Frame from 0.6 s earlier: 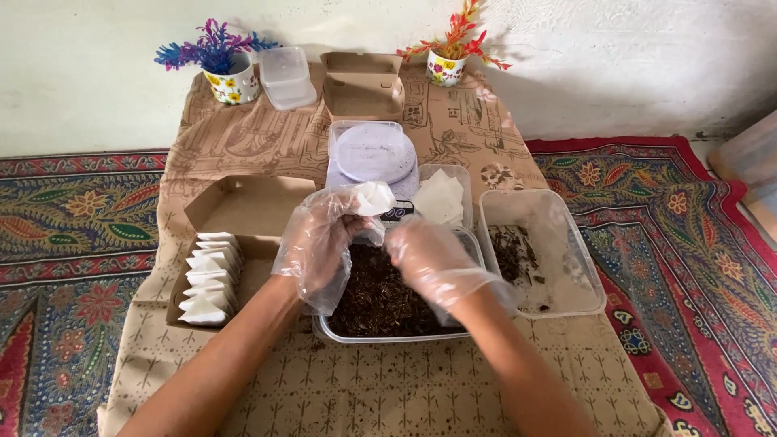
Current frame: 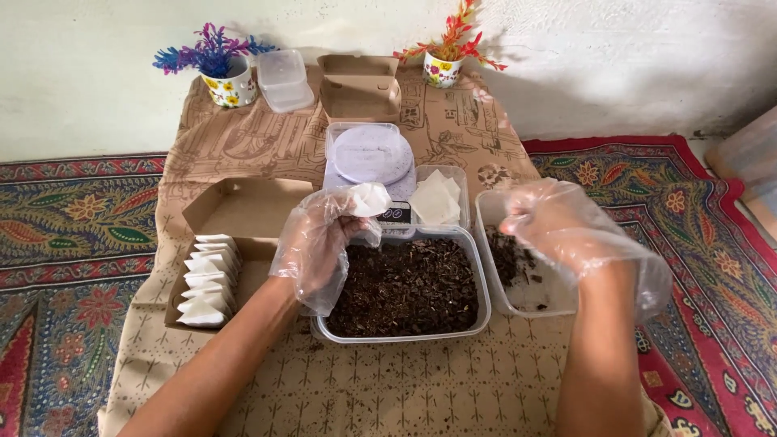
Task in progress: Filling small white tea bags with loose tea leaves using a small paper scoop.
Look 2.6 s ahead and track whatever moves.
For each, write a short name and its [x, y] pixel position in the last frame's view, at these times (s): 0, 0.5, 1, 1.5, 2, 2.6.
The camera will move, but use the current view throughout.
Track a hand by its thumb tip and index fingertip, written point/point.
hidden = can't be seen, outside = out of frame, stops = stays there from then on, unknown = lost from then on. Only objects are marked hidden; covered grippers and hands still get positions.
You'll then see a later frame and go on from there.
right hand: [527, 229]/[504, 217] [435, 245]/[429, 249] [433, 246]/[414, 245] [425, 241]/[406, 242] [414, 264]/[411, 251] [504, 225]/[485, 230]

